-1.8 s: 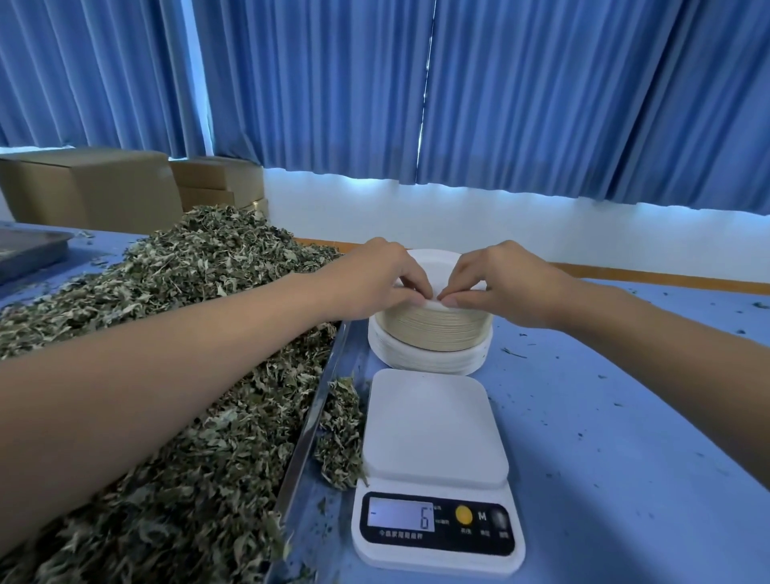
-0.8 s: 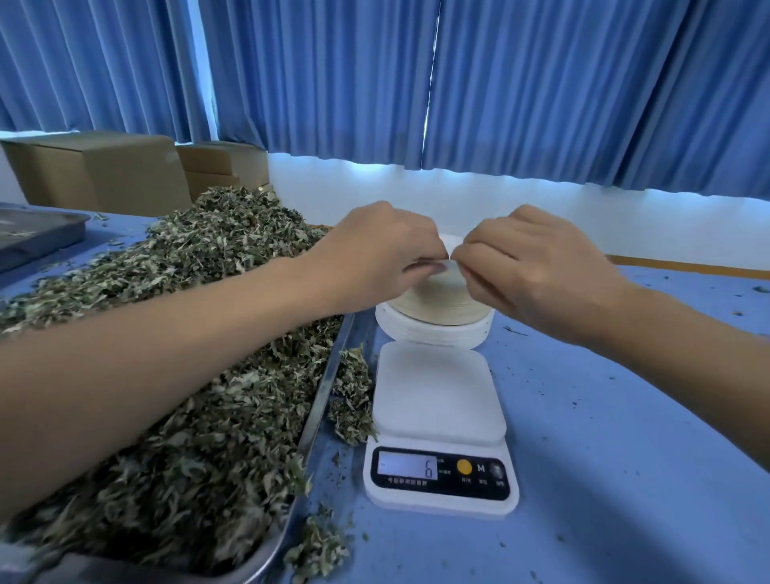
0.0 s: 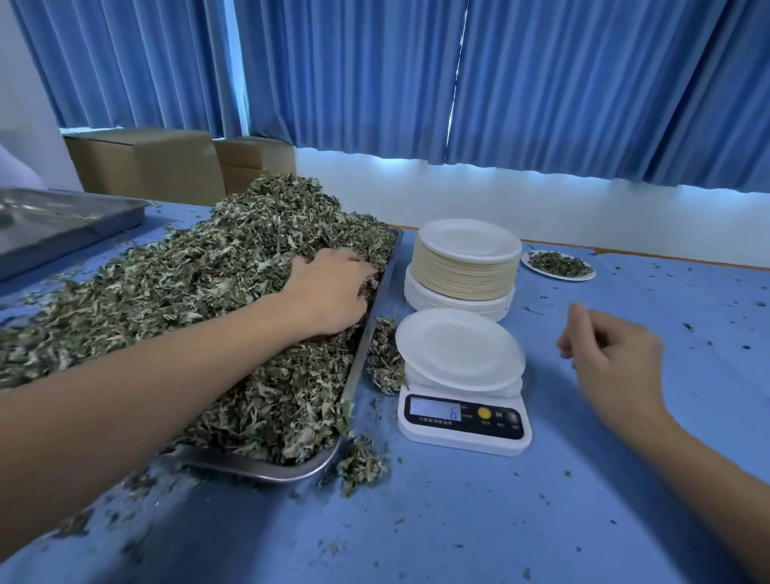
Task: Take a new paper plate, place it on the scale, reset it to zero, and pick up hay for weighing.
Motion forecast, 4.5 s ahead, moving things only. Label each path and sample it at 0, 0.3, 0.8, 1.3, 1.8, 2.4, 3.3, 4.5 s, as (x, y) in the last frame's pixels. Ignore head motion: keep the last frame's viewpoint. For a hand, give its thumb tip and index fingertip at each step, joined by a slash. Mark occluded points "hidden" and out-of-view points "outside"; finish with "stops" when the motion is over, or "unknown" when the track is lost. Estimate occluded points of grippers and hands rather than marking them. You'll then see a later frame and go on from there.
handful of dried hay: hidden hidden (336, 271) (339, 258) (379, 235) (458, 341) stops
pinch of dried hay: hidden hidden hidden hidden hidden hidden (343, 309) (453, 306)
left hand: (358, 296)/(369, 274) (345, 318)/(348, 287) (336, 280)/(350, 264) (353, 271)/(353, 248) (387, 245)/(389, 224) (465, 307)/(461, 291) (359, 306)/(358, 291) (470, 318)/(471, 304)
right hand: (581, 306)/(567, 353) (564, 332)/(566, 365) (559, 336)/(566, 368) (560, 334)/(565, 367) (559, 334)/(564, 366) (560, 335)/(564, 366) (564, 341)/(567, 368) (563, 340)/(566, 367)

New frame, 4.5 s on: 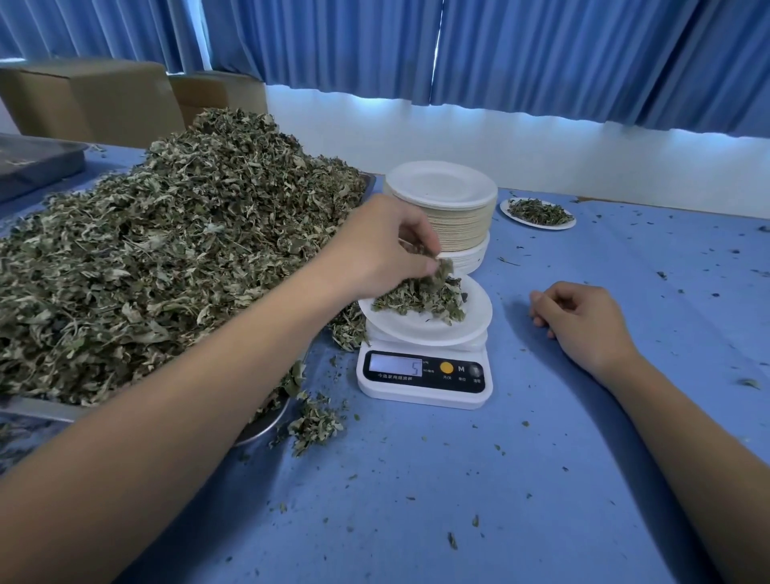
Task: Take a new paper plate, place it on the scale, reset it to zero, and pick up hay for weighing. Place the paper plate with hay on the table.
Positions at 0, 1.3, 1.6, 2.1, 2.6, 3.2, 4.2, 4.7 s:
white paper plate: (426, 308) (426, 308) (426, 308) (427, 304) (487, 285) (580, 264) (561, 250) (561, 250)
handful of dried hay: (421, 296) (421, 296) (421, 296) (423, 297) (487, 272) (583, 256) (551, 253) (551, 253)
pinch of dried hay: (420, 258) (416, 279) (416, 279) (420, 279) (480, 257) (578, 245) hidden hidden
left hand: (434, 269)/(435, 254) (289, 273)/(298, 276) (355, 223)/(352, 231) (414, 348)/(415, 252) (501, 308)/(469, 232) (617, 297)/(562, 215) (552, 208)/(571, 184) (426, 192)/(428, 197)
right hand: (535, 291)/(536, 319) (536, 292)/(536, 319) (535, 285)/(532, 312) (480, 299)/(493, 323) (534, 289)/(534, 294) (618, 271)/(619, 276) (566, 206)/(547, 199) (445, 197)/(441, 201)

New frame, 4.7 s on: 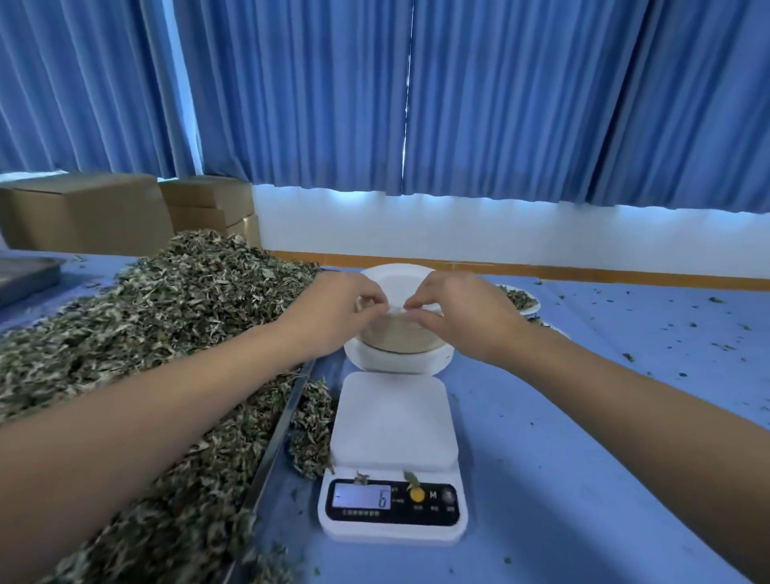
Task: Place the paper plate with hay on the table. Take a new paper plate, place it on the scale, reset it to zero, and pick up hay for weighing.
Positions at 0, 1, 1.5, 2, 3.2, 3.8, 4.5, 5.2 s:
white paper plate: (398, 288) (400, 286) (401, 286) (400, 287) (402, 290) (400, 287) (401, 413) (395, 412)
left hand: (386, 303)/(389, 306) (390, 305)/(393, 306) (392, 307)/(393, 310) (393, 306)/(390, 313) (390, 300)/(387, 304) (389, 308)/(388, 319) (365, 435)/(380, 436) (273, 420)/(277, 373)
right hand: (403, 308)/(401, 308) (410, 305)/(414, 309) (411, 302)/(417, 310) (407, 302)/(414, 311) (410, 312)/(405, 312) (415, 302)/(419, 308) (481, 353)/(470, 368) (473, 373)/(465, 412)

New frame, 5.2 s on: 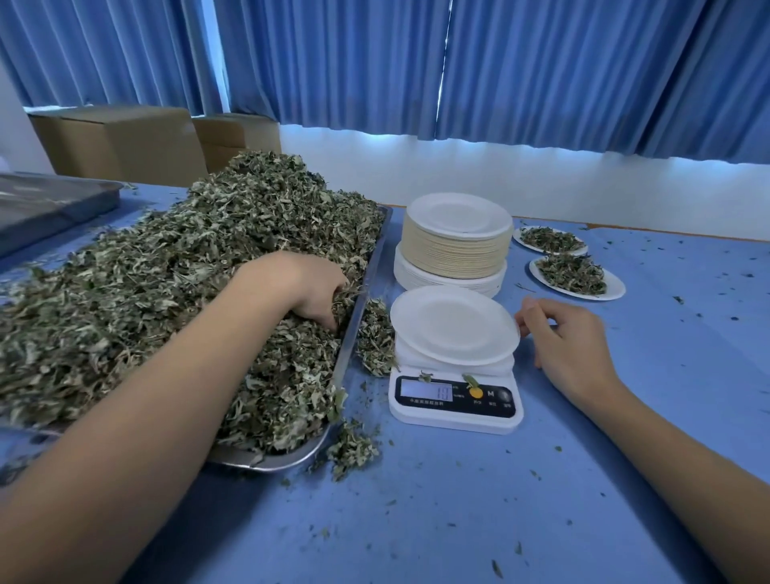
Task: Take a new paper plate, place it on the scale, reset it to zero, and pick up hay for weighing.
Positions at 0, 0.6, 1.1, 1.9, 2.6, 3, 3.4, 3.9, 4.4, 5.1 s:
handful of dried hay: hidden (335, 293) (342, 266) (335, 298) (327, 232) (336, 208) (446, 272) (449, 302) stops
left hand: (339, 328)/(338, 290) (324, 316)/(334, 294) (334, 281)/(346, 259) (328, 324)/(338, 275) (322, 239)/(338, 212) (345, 210)/(344, 191) (451, 264)/(454, 248) (462, 287)/(463, 254) (325, 311)/(330, 300) (326, 274)/(335, 265)
right hand: (531, 295)/(519, 332) (546, 298)/(528, 321) (513, 382)/(501, 347) (536, 362)/(514, 339) (545, 334)/(531, 331) (544, 332)/(530, 329) (540, 334)/(529, 333) stops

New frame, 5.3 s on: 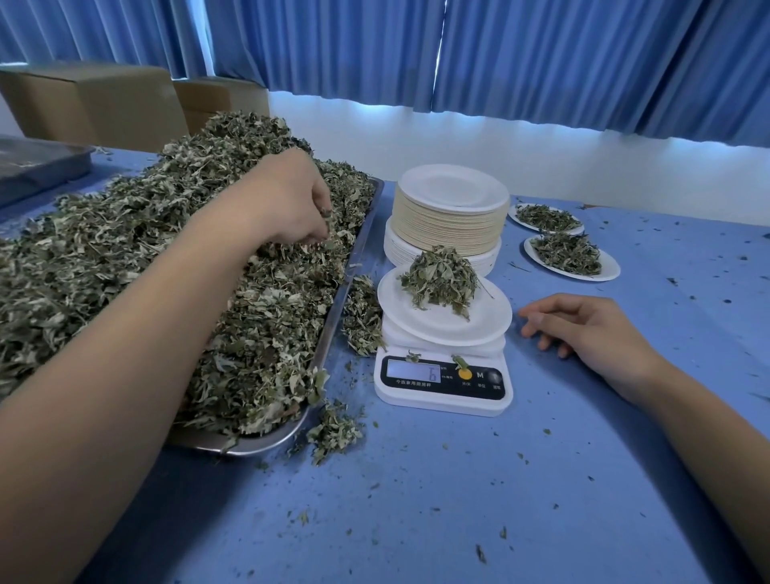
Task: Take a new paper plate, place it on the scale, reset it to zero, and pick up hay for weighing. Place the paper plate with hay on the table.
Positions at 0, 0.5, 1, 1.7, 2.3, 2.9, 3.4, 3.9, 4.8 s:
white paper plate: (445, 305) (445, 305) (445, 305) (445, 305) (445, 305) (445, 305) (446, 307) (492, 305) (626, 322)
handful of dried hay: (442, 279) (442, 279) (442, 279) (442, 279) (442, 279) (442, 279) (439, 287) (485, 284) (625, 311)
pinch of dried hay: (314, 237) (455, 301) (444, 319) (444, 319) (444, 319) (444, 319) (448, 319) (494, 316) (643, 338)
pinch of dried hay: hidden hidden hidden (363, 219) (412, 296) (412, 296) (412, 296) hidden hidden
left hand: (321, 236)/(329, 216) (470, 290)/(463, 262) (319, 294)/(320, 265) (366, 238)/(373, 218) (379, 246)/(376, 242) (340, 271)/(333, 253) (432, 340)/(435, 243) (504, 346)/(496, 235) (665, 365)/(600, 269)
right hand: (532, 317)/(521, 317) (531, 316)/(522, 318) (532, 317)/(522, 317) (532, 317)/(522, 318) (534, 316)/(523, 318) (532, 314)/(521, 318) (510, 299)/(514, 332) (543, 315)/(539, 320) (702, 314)/(682, 317)

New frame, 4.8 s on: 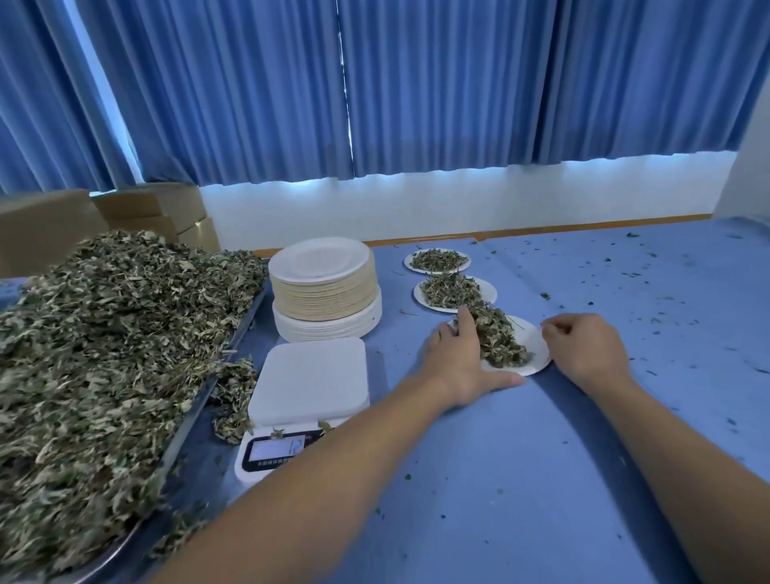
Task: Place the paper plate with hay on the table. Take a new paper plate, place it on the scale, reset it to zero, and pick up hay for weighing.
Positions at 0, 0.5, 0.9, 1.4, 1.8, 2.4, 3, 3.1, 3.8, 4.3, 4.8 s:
white paper plate: (319, 259) (319, 259) (314, 260) (316, 261) (317, 261) (322, 260) (313, 254) (310, 258) (316, 376) stops
left hand: (524, 379)/(461, 303) (337, 301)/(343, 299) (283, 279)/(288, 273) (294, 280)/(301, 275) (293, 279)/(300, 274) (299, 276)/(303, 279) (287, 254)/(291, 256) (275, 259)/(276, 267) (240, 339)/(237, 357) (208, 368)/(204, 348) (176, 343)/(185, 327)
right hand: (553, 324)/(543, 328) (414, 314)/(403, 304) (310, 265)/(310, 272) (320, 277)/(319, 282) (320, 276)/(325, 281) (335, 272)/(332, 273) (304, 255)/(321, 254) (304, 257)/(325, 262) (352, 325)/(361, 350) (403, 335)/(403, 375) (397, 373)/(397, 394)

